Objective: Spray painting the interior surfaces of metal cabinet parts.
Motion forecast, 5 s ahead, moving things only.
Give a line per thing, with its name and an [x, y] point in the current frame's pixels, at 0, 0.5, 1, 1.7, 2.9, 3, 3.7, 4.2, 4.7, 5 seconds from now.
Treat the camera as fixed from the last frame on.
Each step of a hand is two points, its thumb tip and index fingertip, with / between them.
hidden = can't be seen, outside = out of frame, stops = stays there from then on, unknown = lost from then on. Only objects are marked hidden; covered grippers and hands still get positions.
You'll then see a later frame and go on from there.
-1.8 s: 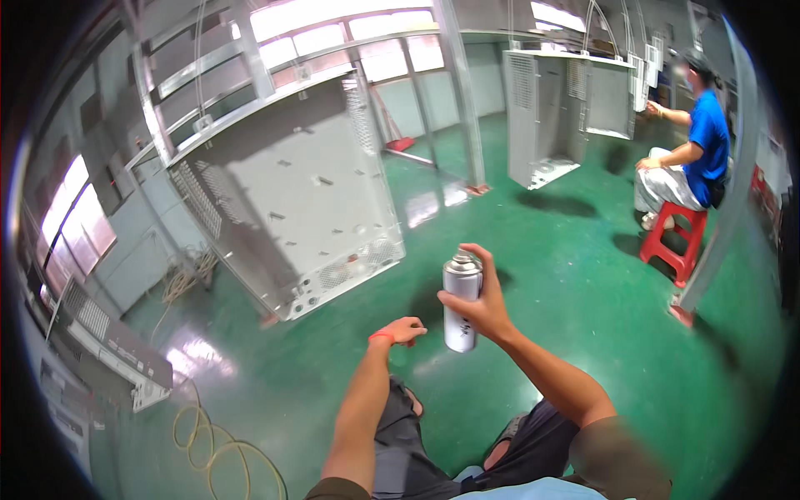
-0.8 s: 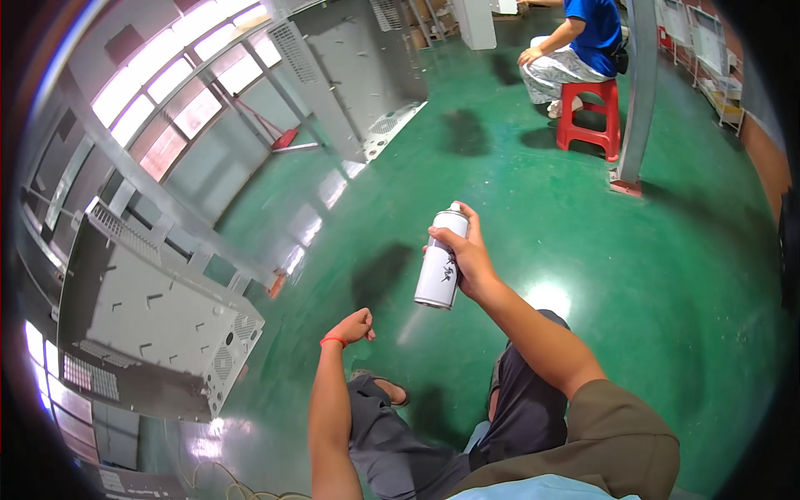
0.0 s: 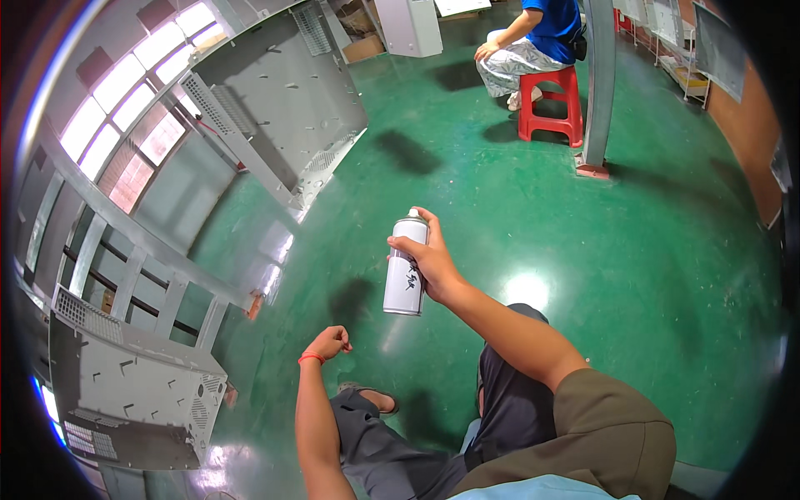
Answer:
white spray paint can: [405, 265] [403, 257] [404, 245] [423, 216] [431, 200] [432, 200] [385, 103] [354, 59] [296, 105] [274, 97]
left hand: [346, 343]/[346, 339] [351, 336]/[351, 330] [354, 325]/[352, 321] [368, 301]/[366, 301] [374, 288]/[372, 289] [374, 288]/[372, 288] [382, 275]/[378, 278] [390, 257]/[386, 262] [397, 253]/[391, 258] [402, 248]/[396, 253]
right hand: [391, 240]/[413, 211] [387, 235]/[409, 207] [390, 223]/[411, 197] [410, 194]/[427, 174] [419, 179]/[434, 161] [419, 179]/[434, 161] [367, 107]/[377, 66] [331, 59]/[355, 21] [267, 111]/[274, 55] [249, 100]/[256, 51]

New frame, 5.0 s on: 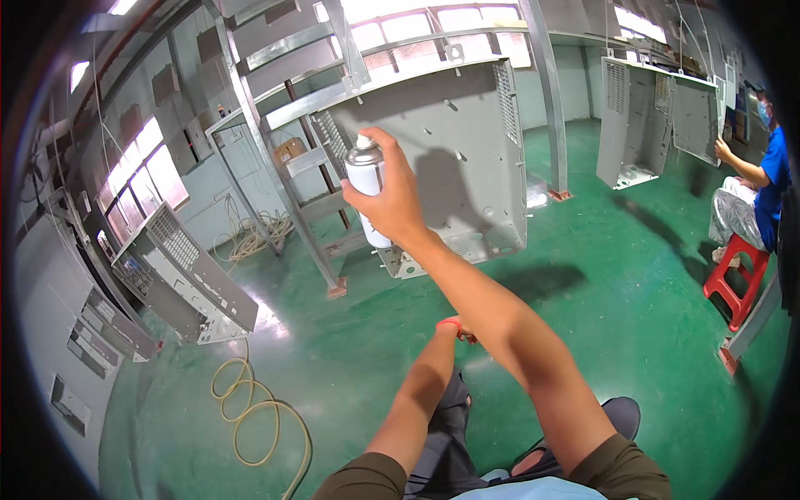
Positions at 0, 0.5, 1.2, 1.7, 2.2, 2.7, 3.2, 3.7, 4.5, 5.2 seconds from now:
white spray paint can: [370, 194] [394, 230] [612, 283] [616, 279] [623, 277] [637, 277] [642, 271] [651, 265] [668, 259] [670, 165]
left hand: [485, 336]/[480, 334] [486, 332]/[483, 331] [488, 303]/[487, 299] [488, 300]/[490, 297] [492, 305]/[492, 305] [513, 311]/[514, 308] [520, 308]/[520, 305] [532, 305]/[532, 303] [554, 302]/[557, 298] [573, 285]/[569, 286]
right hand: [347, 186]/[366, 135] [382, 255]/[384, 199] [619, 258]/[640, 255] [618, 252]/[640, 247] [626, 253]/[648, 248] [642, 253]/[661, 246] [643, 249]/[662, 241] [653, 244]/[669, 236] [668, 239]/[681, 231] [659, 157]/[676, 136]

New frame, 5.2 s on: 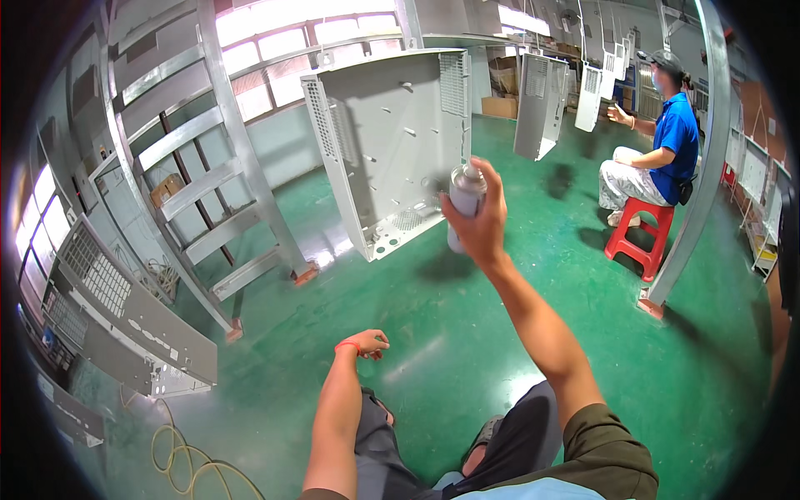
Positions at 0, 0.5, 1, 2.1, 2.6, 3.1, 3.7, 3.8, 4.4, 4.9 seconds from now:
white spray paint can: [465, 209] [465, 131] [424, 175] [440, 225] [540, 257] [545, 249] stops
left hand: [387, 346]/[385, 345] [388, 339]/[385, 340] [402, 331]/[399, 332] [412, 325]/[409, 327] [424, 315]/[421, 316] [429, 310]/[423, 309] [431, 290]/[429, 291] [433, 286]/[432, 290] [438, 295]/[433, 297] [457, 293]/[452, 296]
right hand: [448, 198]/[474, 162] [451, 117]/[477, 86] [403, 165]/[434, 118] [422, 224]/[434, 172] [531, 241]/[548, 218] [542, 225]/[558, 212] [541, 224]/[557, 211] [543, 224]/[559, 210] [546, 224]/[560, 212] [538, 227]/[546, 206]

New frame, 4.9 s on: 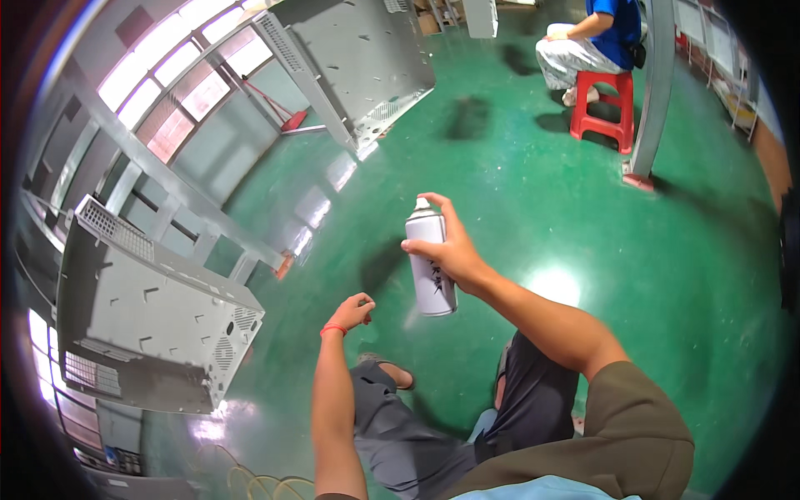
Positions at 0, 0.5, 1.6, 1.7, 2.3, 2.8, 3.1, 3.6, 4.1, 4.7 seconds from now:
white spray paint can: [430, 260] [414, 249] [419, 102] [393, 76] [363, 62] [409, 85] [391, 103] [278, 146] [240, 157] [259, 145]
left hand: [374, 305]/[372, 307] [382, 284]/[381, 286] [197, 341]/[159, 363] [202, 345]/[180, 368] [178, 361]/[157, 379] [192, 410]/[186, 424] [236, 222]/[247, 219] [395, 300]/[402, 298] [394, 300]/[397, 301] [399, 284]/[400, 288]
right hand: [406, 246]/[420, 200] [388, 237]/[399, 191] [413, 104]/[408, 63] [379, 73]/[365, 35] [348, 53]/[339, 15] [387, 67]/[419, 24] [366, 88]/[399, 46] [246, 138]/[269, 65] [204, 148]/[231, 69] [227, 136]/[250, 77]

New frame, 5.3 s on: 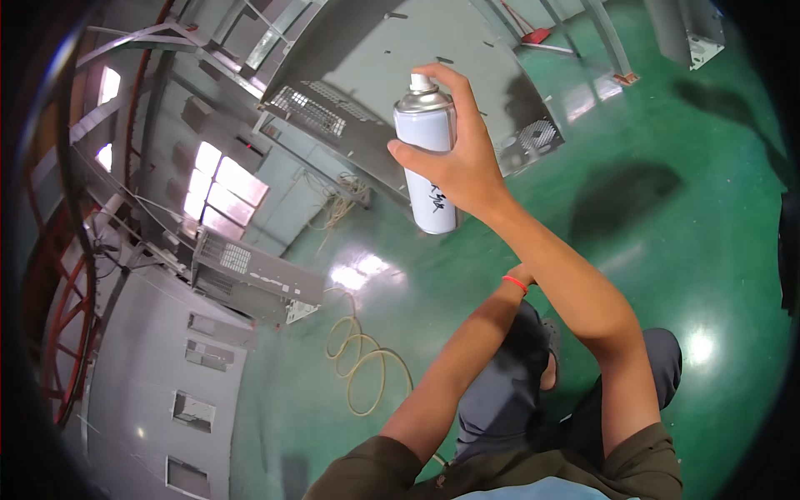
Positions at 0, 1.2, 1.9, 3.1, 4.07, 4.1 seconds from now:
white spray paint can: [428, 157] [650, 53] [676, 183] [724, 246] [719, 240] [717, 238]
left hand: [565, 275]/[564, 276] [571, 269]/[573, 266] [576, 270]/[575, 268] [609, 244]/[608, 240] stops
right hand: [396, 151]/[417, 77] [627, 15]/outside [666, 191]/[673, 145] [711, 248]/[706, 211] [707, 243]/[701, 207] [707, 242]/[701, 206]

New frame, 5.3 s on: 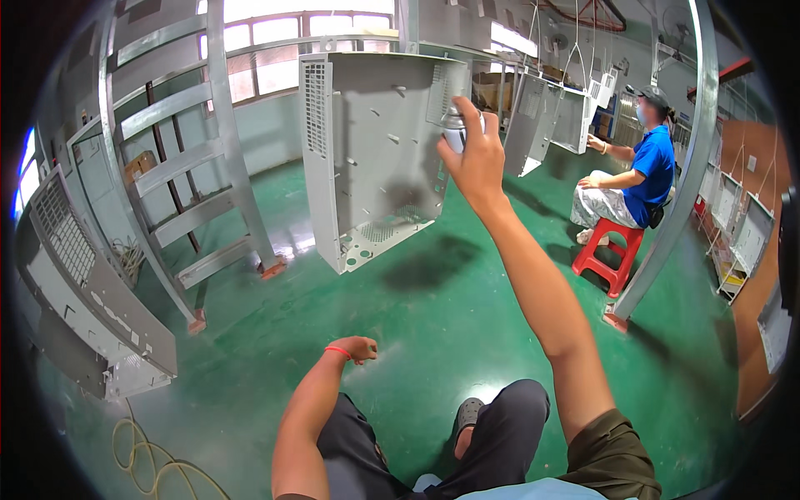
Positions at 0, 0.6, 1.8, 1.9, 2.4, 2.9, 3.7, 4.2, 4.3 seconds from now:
white spray paint can: [455, 137] [453, 158] [386, 198] [373, 187] [348, 157] [386, 183] [502, 253] [499, 275] [508, 281]
gray vented metal cabinet shell: [378, 152] [378, 152] [384, 136] [385, 135] [394, 131] [397, 134] [362, 127] stops
left hand: [373, 357]/[371, 353] [372, 351]/[372, 345] [405, 276]/[386, 251] [402, 276]/[384, 248] [412, 275]/[395, 247] [409, 269]/[392, 244] [409, 297]/[406, 287] [423, 298]/[419, 293] [429, 297]/[425, 293]
right hand: [442, 140]/[452, 98] [441, 161]/[458, 124] [364, 188]/[386, 129] [350, 175]/[374, 113] [331, 143]/[359, 98] [368, 175]/[385, 128] [489, 240]/[497, 210] [488, 277]/[473, 253] [495, 284]/[480, 262]

